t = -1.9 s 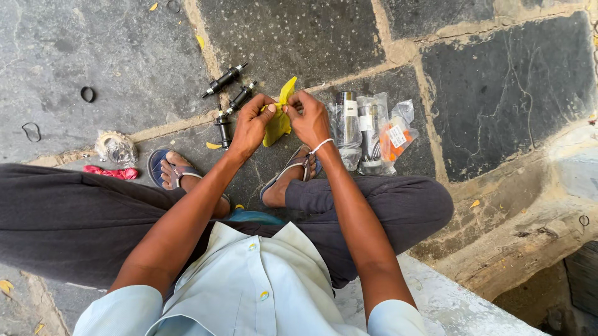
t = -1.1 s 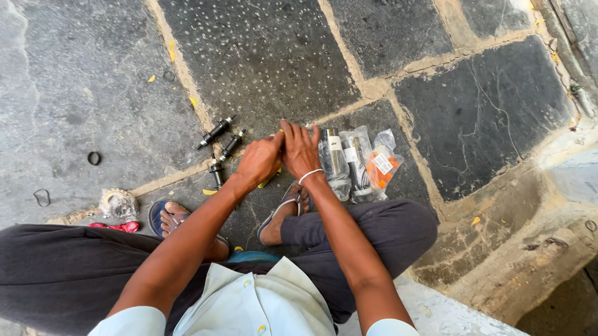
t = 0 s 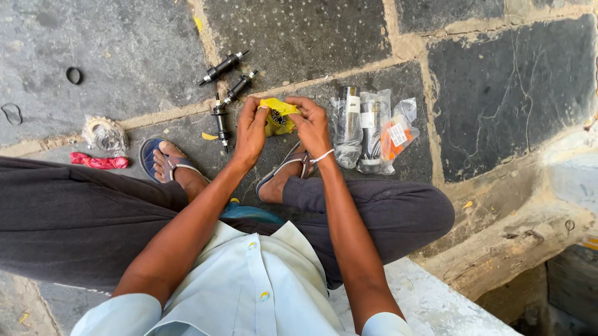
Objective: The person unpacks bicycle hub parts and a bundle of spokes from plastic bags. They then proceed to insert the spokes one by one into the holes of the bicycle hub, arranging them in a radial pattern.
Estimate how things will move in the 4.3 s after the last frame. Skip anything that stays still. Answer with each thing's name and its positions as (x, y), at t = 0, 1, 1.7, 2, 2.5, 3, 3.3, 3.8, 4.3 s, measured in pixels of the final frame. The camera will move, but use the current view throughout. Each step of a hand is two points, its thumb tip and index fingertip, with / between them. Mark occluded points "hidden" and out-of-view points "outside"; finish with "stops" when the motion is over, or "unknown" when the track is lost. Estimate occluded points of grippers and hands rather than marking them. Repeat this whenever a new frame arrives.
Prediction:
yellow plastic bag: (278, 116) (269, 130) (271, 135) (274, 99) outside outside (93, 23) hidden hidden
large bundle of black spokes: (278, 118) (258, 134) (268, 191) (281, 190) (283, 148) (310, 121) (311, 89) (291, 70) (284, 41)
black bicycle hub: (223, 67) (223, 67) (223, 67) (223, 67) (223, 67) (223, 67) (223, 67) (223, 67) (227, 48)
small clear packet of silver spoke nipples: hidden hidden hidden hidden hidden (187, 47) (199, 97) stops
left hand: (265, 106)/(269, 106) (258, 118)/(266, 121) (252, 105)/(264, 113) (259, 57)/(273, 47) outside outside (137, 30)/(121, 4) (136, 87)/(121, 69) (221, 68)/(216, 48)
right hand: (291, 113)/(287, 96) (285, 121)/(284, 123) (263, 175)/(265, 179) (259, 173)/(264, 172) (265, 185)/(272, 188) (285, 159)/(288, 167) (290, 131)/(297, 145) (297, 106)/(311, 101) (306, 85)/(325, 80)

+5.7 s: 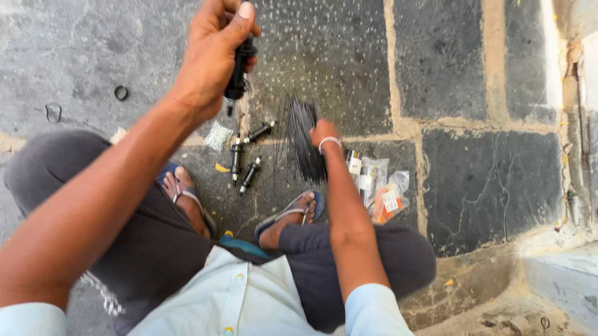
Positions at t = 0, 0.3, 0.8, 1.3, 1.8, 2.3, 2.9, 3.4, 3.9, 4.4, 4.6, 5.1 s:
black bicycle hub: (239, 65) (246, 74) (256, 82) (260, 84) (269, 89) (271, 89) (270, 91) (271, 85) (268, 82) (270, 83) (273, 80) (273, 79)
small bunch of black spokes: hidden (361, 67) (377, 36) (379, 36) (297, 64) (376, 37) (370, 40) (312, 48) (388, 27) (388, 19) (289, 43) (402, 16)
left hand: (246, 6)/(250, 18) (259, 44)/(264, 43) (270, 71)/(271, 64) (275, 74)/(276, 66) (284, 85)/(285, 72) (286, 83)/(286, 72) (286, 84)/(287, 74) (282, 73)/(282, 64) (284, 73)/(279, 66) (285, 75)/(282, 65) (286, 71)/(286, 61) (289, 71)/(287, 63)
right hand: (311, 130)/(317, 130) (356, 59)/(353, 71) (365, 22)/(370, 19) (354, 30)/(361, 28) (297, 65)/(303, 63) (353, 24)/(361, 17) (351, 30)/(358, 25) (302, 56)/(306, 53) (369, 9)/(375, 4) (358, 2)/(364, 1) (301, 52)/(306, 43) outside

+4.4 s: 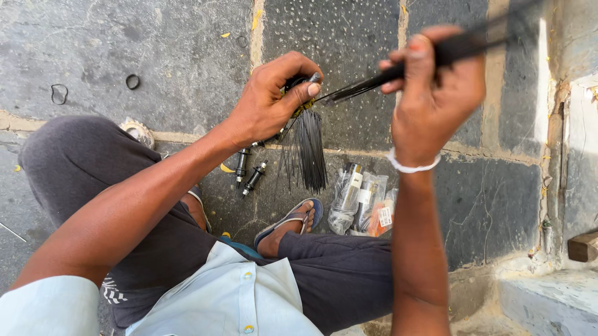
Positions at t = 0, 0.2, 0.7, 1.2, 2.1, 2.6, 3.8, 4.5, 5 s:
small bunch of black spokes: (435, 54) (332, 59) (451, 55) (358, 36) (431, 46) (453, 45) (449, 40) (395, 54) (448, 33)
left hand: (317, 87)/(315, 77) (319, 84)/(319, 74) (326, 85)/(323, 76) (323, 82)/(325, 75) (325, 86)/(324, 77) (322, 84)/(326, 78) (316, 72)/(322, 64) (324, 85)/(326, 73) (321, 81)/(322, 75)
right hand: (411, 35)/(413, 34) (342, 69)/(349, 62) (443, 28)/(444, 30) (353, 59)/(364, 60) (407, 20)/(418, 25) (440, 16)/(451, 12) outside (385, 16)/(381, 32) (518, 4)/outside

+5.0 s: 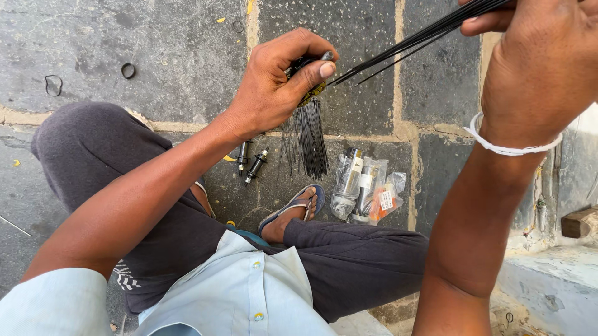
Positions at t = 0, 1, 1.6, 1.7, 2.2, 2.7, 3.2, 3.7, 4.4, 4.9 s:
small bunch of black spokes: (462, 17) (474, 12) (463, 31) (474, 28) (485, 31) (476, 80) (468, 124) (458, 113) (457, 113) (458, 123)
right hand: outside outside outside outside (537, 1)/outside unknown

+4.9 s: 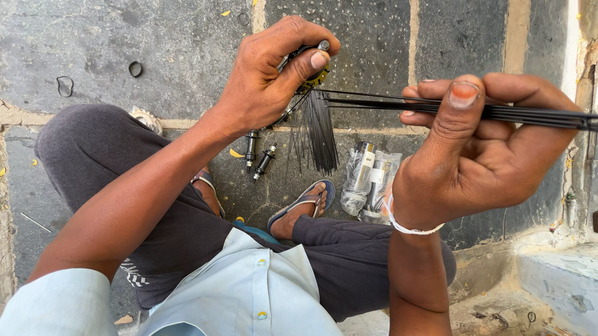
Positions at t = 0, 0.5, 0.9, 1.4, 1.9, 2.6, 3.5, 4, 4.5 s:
black bicycle hub: (308, 66) (308, 69) (309, 66) (310, 69) (304, 59) (299, 58) (290, 50) stops
small bunch of black spokes: (467, 109) (456, 107) (395, 109) (449, 103) (433, 93) (463, 102) (460, 96) (446, 88) (442, 87)
left hand: (325, 57)/(332, 47) (325, 60)/(333, 48) (327, 57)/(331, 48) (328, 59)/(334, 50) (320, 47)/(328, 45) (328, 56)/(322, 51) (310, 42)/(319, 32) (315, 44)/(325, 38) (316, 44)/(325, 37)
right hand: (467, 93)/(486, 94) (455, 79)/(467, 90) (396, 91)/(400, 88) (450, 73)/(460, 93) (415, 82)/(423, 80) (487, 87)/(504, 84) (501, 54)/(499, 43) (474, 69)/(487, 64) (464, 74)/(480, 63)

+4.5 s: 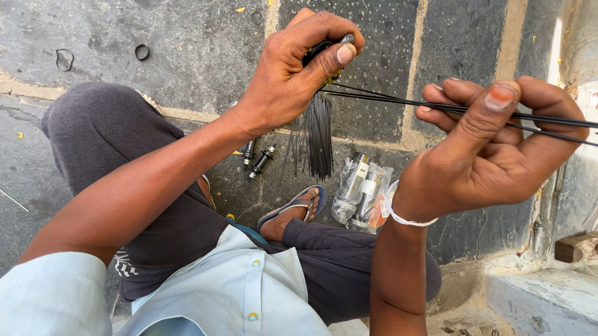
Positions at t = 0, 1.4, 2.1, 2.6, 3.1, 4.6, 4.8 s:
black bicycle hub: (326, 57) (331, 61) (328, 65) (324, 49) (303, 5) (326, 44) (325, 46)
small bunch of black spokes: (477, 111) (477, 109) (482, 91) hidden hidden hidden hidden
left hand: (350, 55)/(358, 48) (354, 58)/(362, 53) (349, 62)/(360, 55) (345, 45)/(349, 42) (329, 12)/outside (352, 34)/(356, 30) (351, 39)/(358, 34)
right hand: (502, 103)/(514, 94) (502, 91)/(503, 83) (516, 73)/(529, 55) (383, 85)/(389, 72) (308, 129)/(316, 122) (412, 63)/(431, 65) (393, 66)/(409, 72)

